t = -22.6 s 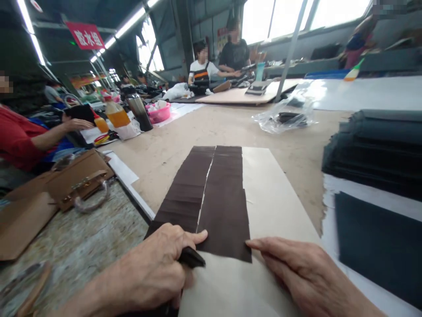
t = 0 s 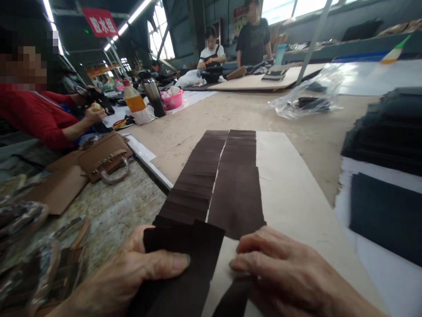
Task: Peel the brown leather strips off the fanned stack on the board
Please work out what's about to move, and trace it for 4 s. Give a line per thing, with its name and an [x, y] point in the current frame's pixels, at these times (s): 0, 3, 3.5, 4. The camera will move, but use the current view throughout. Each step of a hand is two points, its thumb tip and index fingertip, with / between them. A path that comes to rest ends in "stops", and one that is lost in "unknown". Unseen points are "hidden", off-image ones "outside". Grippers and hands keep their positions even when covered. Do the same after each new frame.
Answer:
bunch of brown leather pieces: [181, 269] hidden hidden [207, 275]
brown leather piece: [234, 297] [236, 235] stops
right hand: [259, 274]/[242, 280] [267, 230]/[279, 263] [255, 233]/[265, 251] [264, 231]/[262, 255]

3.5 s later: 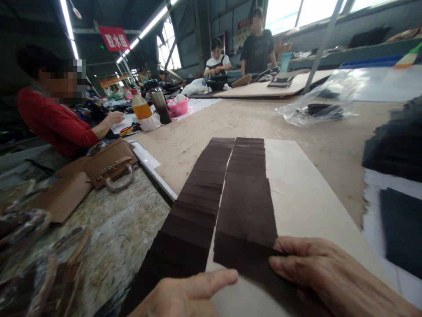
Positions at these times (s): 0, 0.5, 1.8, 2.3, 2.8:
bunch of brown leather pieces: hidden [215, 314] hidden hidden outside
brown leather piece: [247, 260] [247, 263] [246, 253] stops
right hand: [269, 261]/[284, 286] [280, 258]/[280, 291] [286, 266]/[309, 290] [290, 264]/[296, 277] [309, 305]/[253, 257]

